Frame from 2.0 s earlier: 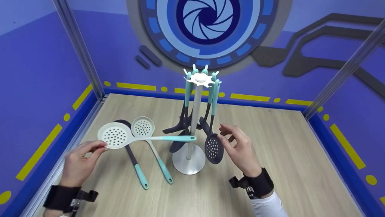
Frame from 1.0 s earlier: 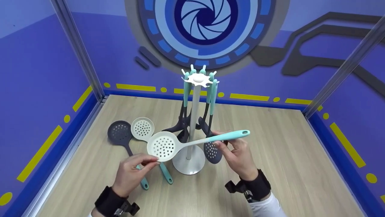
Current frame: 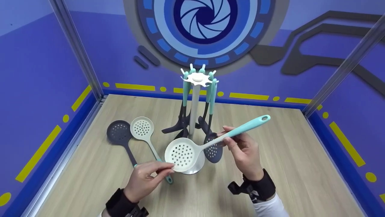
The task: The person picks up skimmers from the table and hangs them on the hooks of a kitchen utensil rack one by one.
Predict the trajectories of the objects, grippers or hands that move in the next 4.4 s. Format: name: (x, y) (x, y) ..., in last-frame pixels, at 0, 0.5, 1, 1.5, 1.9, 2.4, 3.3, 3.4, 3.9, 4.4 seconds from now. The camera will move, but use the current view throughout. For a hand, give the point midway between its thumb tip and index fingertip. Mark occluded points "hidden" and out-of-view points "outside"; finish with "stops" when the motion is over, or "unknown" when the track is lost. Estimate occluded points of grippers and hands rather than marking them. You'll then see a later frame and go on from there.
large white skimmer with teal handle: (212, 143) (223, 142) (225, 140) (227, 142) (227, 141) (229, 136) (233, 131) (233, 130) (237, 129) (232, 128)
left hand: (174, 171) (178, 165) (183, 163) (188, 155) (191, 152) (192, 152) (198, 154) stops
right hand: (226, 136) (228, 135) (230, 135) (231, 133) (231, 133) (232, 129) (233, 130) (234, 129) (239, 126) (233, 128)

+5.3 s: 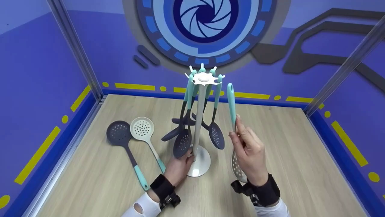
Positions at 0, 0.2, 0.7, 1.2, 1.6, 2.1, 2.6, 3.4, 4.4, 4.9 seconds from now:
large white skimmer with teal handle: (234, 130) (234, 130) (233, 130) (228, 130) (228, 129) (225, 128) (219, 128) (213, 129) stops
right hand: (236, 129) (236, 129) (235, 129) (230, 129) (230, 128) (227, 128) (221, 128) (216, 131) stops

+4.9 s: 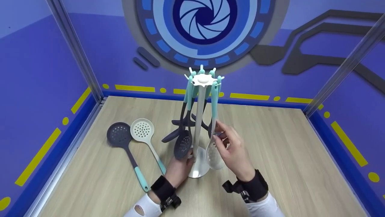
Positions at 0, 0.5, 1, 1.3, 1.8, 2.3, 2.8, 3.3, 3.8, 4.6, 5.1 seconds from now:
black round skimmer with teal handle: (130, 155) (130, 155) (130, 155) (130, 155) (130, 155) (130, 155) (130, 155) (131, 156) (131, 157) (126, 150) (127, 144)
left hand: (195, 158) (196, 158) (196, 157) (197, 157) (197, 159) (181, 166) (146, 160) (136, 162) (137, 162) (132, 152) (133, 147)

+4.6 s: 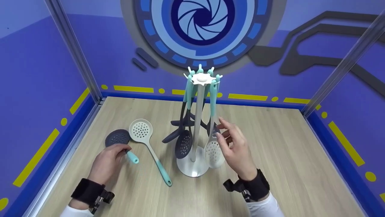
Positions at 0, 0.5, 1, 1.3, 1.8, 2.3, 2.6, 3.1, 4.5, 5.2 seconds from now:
black round skimmer with teal handle: (125, 150) (126, 144) (132, 146) (143, 147) (169, 144) (191, 132) (195, 131) (200, 130) stops
left hand: (131, 152) (132, 147) (137, 147) (149, 148) (174, 144) (195, 133) (199, 131) (203, 129) (198, 123) (200, 124)
right hand: (221, 129) (221, 129) (221, 129) (221, 129) (222, 131) (209, 142) (203, 148) stops

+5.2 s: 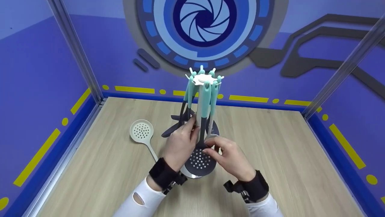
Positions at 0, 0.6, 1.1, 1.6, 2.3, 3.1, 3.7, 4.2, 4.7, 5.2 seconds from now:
black round skimmer with teal handle: (203, 129) (201, 128) (203, 127) (206, 128) (210, 127) stops
left hand: (201, 125) (201, 125) (203, 124) (203, 124) (204, 124) (202, 125) (201, 130) (190, 133) (164, 142) (155, 155)
right hand: (206, 150) (208, 148) (209, 148) (213, 146) (217, 144) stops

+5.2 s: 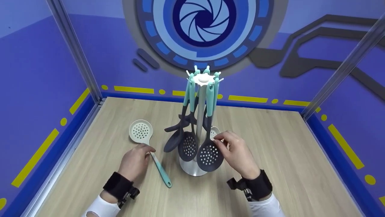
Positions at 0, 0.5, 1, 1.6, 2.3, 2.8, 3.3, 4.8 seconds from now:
small white skimmer with teal handle: (152, 153) (152, 153) (152, 153) (152, 155) (156, 153) (161, 147) (164, 143) (173, 152)
left hand: (154, 155) (158, 160) (158, 161) (159, 161) (163, 154) (166, 147) (169, 143) (181, 147)
right hand: (217, 143) (216, 143) (216, 143) (209, 149) (196, 152) (196, 151) (198, 152) (195, 162)

